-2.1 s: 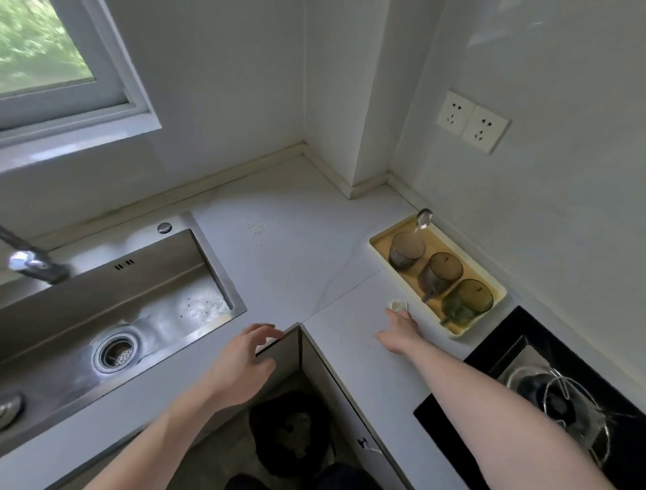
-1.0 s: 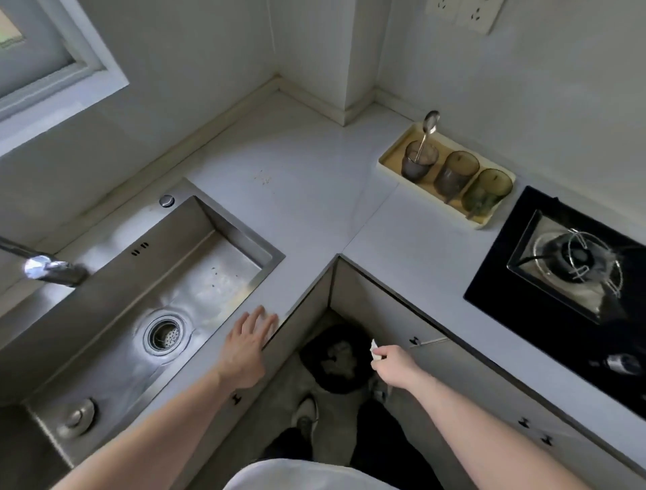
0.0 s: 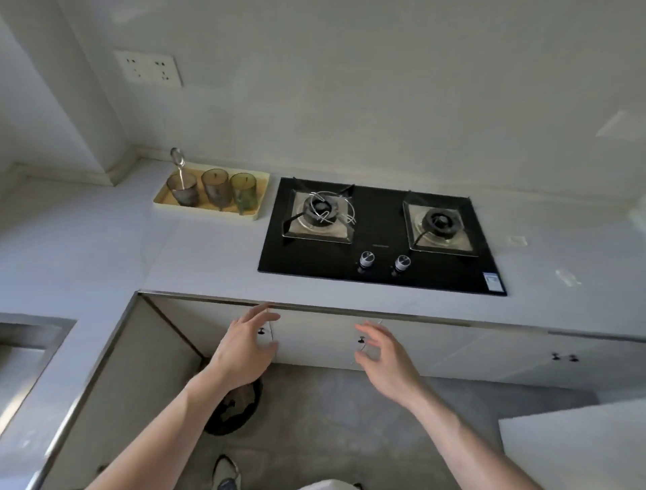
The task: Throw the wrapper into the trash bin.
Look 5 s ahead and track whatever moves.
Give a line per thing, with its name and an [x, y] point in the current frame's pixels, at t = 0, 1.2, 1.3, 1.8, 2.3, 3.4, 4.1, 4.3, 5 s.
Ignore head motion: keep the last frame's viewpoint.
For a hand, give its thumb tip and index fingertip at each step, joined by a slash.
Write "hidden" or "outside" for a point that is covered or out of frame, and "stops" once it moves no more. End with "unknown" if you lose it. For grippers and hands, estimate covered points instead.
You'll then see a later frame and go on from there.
small white wrapper: [517, 240] [517, 240] [517, 240] [517, 240] [520, 242] [444, 273] [270, 402] [247, 395] [213, 363]
small white wrapper: [567, 278] [567, 278] [567, 278] [567, 278] [565, 280] [509, 268] [331, 333] [293, 337] [240, 336]
left hand: [272, 343]/[278, 316] [502, 270]/[508, 256] [516, 267]/[519, 253] [535, 251]/[531, 240] [525, 252]/[523, 245] [466, 309]/[462, 278] [301, 453]/[281, 414] [270, 438]/[254, 404] [214, 376]/[211, 363]
right hand: [357, 354]/[353, 329] [568, 308]/[569, 291] [575, 304]/[576, 289] [595, 289]/[587, 272] [580, 301]/[576, 282] [529, 285]/[519, 270] [356, 355]/[339, 338] [313, 354]/[299, 340] [251, 340]/[242, 334]

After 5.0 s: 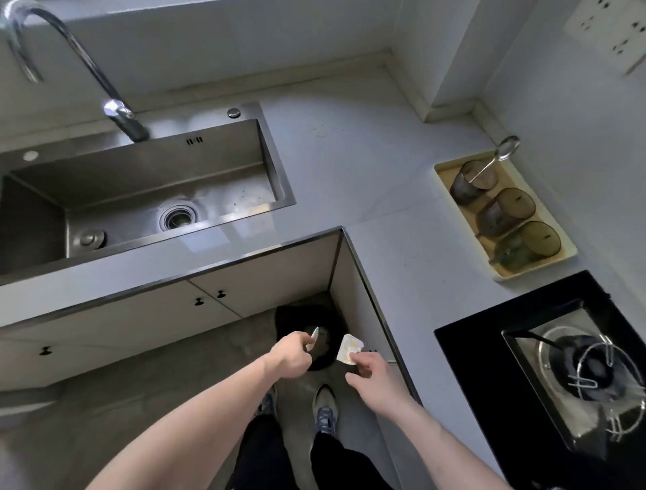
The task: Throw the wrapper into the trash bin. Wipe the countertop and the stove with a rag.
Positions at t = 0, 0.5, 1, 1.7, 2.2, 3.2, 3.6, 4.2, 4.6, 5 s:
small white wrapper: [349, 350] [321, 327] hidden hidden hidden hidden hidden hidden hidden hidden
green rag: outside outside outside outside outside outside outside [0, 218] [95, 275] [92, 275]
left hand: [300, 357]/[311, 338] [224, 370]/[248, 342] [108, 387]/[135, 347] outside outside outside outside outside outside outside
right hand: [349, 375]/[351, 355] [323, 345]/[326, 327] [253, 325]/[251, 302] outside outside outside outside outside [104, 280]/[78, 270] [82, 299]/[76, 265]

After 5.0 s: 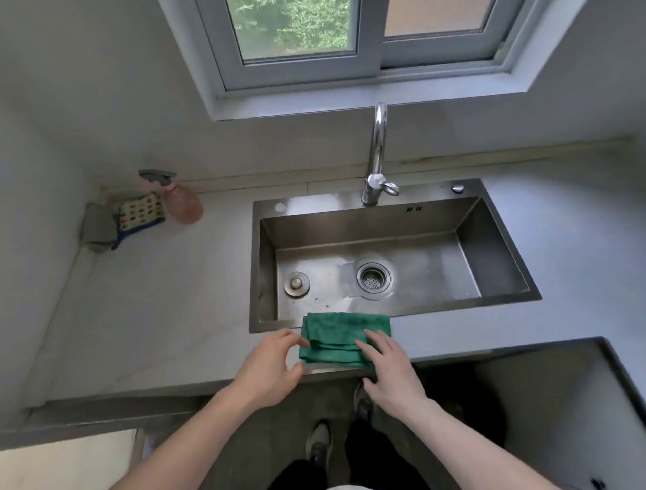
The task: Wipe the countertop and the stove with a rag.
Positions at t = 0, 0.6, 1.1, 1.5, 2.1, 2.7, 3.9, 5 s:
green rag: [344, 338] [344, 335] [344, 335] [344, 335] [344, 335] [344, 335] [351, 337] [263, 330]
trash bin with black liner: [464, 409] [464, 409] [464, 409] [463, 424] [458, 465] outside [221, 476] [166, 458]
left hand: [303, 361]/[310, 343] [436, 467]/[443, 454] [480, 459]/[471, 452] [460, 449]/[449, 450] [437, 488]/[429, 489] outside outside outside
right hand: [365, 375]/[357, 336] outside outside/[552, 473] [504, 485]/[506, 462] outside outside [326, 359]/[346, 323] [233, 351]/[241, 334]

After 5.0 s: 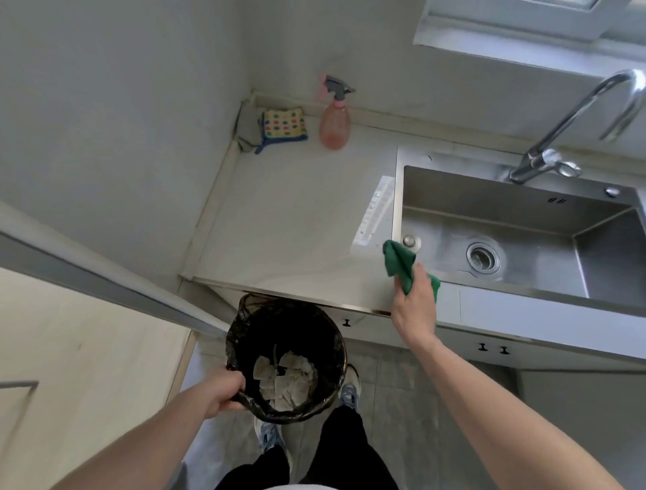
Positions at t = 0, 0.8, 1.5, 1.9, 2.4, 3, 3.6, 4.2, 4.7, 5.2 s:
green rag: [406, 268] [385, 257] [300, 321] [366, 208] [325, 264] [350, 197] [332, 260] [329, 266] [363, 268] [263, 203]
trash bin with black liner: [287, 358] [290, 355] [284, 364] [283, 359] [278, 356] [265, 353] [265, 355] [263, 359] [262, 358] [243, 353]
left hand: [239, 391]/[247, 383] [247, 389]/[254, 379] [243, 389]/[251, 382] [234, 388]/[243, 380] [230, 381]/[238, 372] [217, 383]/[226, 374] [220, 383]/[229, 375] [218, 382]/[227, 374] [215, 385]/[223, 376] [199, 384]/[206, 377]
right hand: [398, 276]/[404, 263] [359, 265]/[366, 243] [304, 334]/[303, 312] [367, 225]/[367, 210] [297, 275]/[299, 256] [348, 206]/[353, 189] [307, 274]/[310, 255] [325, 267]/[320, 264] [334, 277]/[342, 269] [266, 215]/[264, 210]

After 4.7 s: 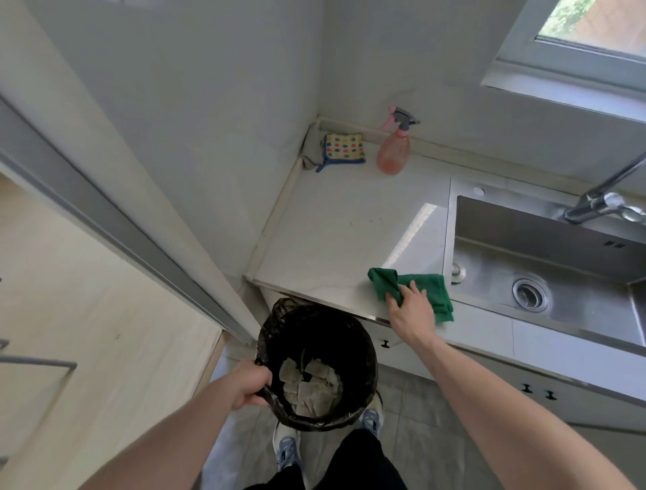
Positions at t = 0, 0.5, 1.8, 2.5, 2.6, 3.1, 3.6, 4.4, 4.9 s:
green rag: [412, 291] [326, 218] [400, 253] [357, 310] [381, 297] [458, 208] [444, 222] [366, 317] [415, 242]
trash bin with black liner: [318, 366] [300, 360] [312, 364] [320, 367] [319, 368] [323, 368] [325, 369] stops
left hand: [265, 387]/[272, 380] [250, 384]/[256, 379] [263, 387]/[270, 381] [271, 387]/[277, 381] [270, 386]/[276, 379] [271, 388]/[276, 382] [276, 390]/[280, 383] [283, 388]/[290, 379] [277, 387]/[286, 376]
right hand: [387, 296]/[393, 290] [333, 229]/[330, 225] [407, 264]/[402, 258] [365, 319]/[365, 314] [386, 295]/[382, 289] [468, 222]/[460, 215] [427, 228]/[428, 223] [354, 328]/[352, 319] [422, 244]/[419, 246]

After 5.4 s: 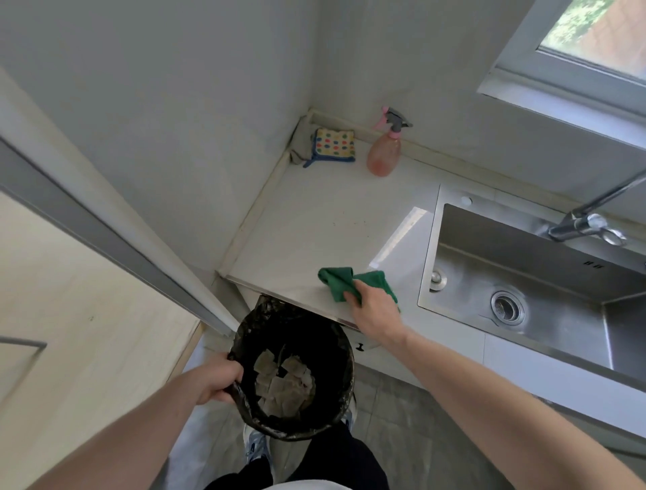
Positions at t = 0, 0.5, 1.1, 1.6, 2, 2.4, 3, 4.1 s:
green rag: [356, 285] [398, 192] [372, 220] [339, 279] [300, 352] [375, 238] [358, 176] [332, 249]
right hand: [349, 291]/[347, 287] [404, 206]/[401, 203] [354, 229]/[356, 221] [321, 293]/[322, 282] [306, 341]/[303, 340] [378, 243]/[379, 251] [369, 186]/[366, 180] [341, 252]/[332, 252]

